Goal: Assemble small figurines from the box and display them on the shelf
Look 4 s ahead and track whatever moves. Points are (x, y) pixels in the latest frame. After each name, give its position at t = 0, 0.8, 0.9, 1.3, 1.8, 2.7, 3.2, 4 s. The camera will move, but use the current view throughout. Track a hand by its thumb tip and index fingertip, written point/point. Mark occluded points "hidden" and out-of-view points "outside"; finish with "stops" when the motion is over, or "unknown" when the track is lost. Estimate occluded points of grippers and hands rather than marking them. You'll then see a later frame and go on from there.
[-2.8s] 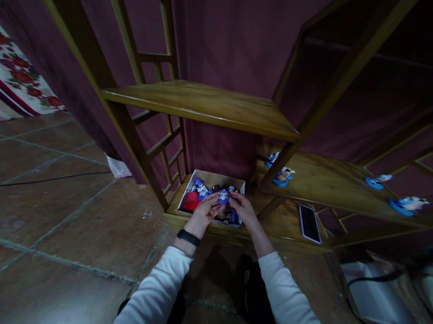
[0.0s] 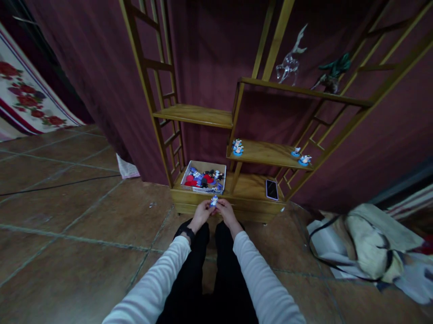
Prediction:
left hand: (218, 207)/(216, 204) (215, 209)/(215, 203) (214, 209)/(214, 202) (210, 212)/(215, 200) (210, 212)/(216, 201) (212, 202)/(213, 203) stops

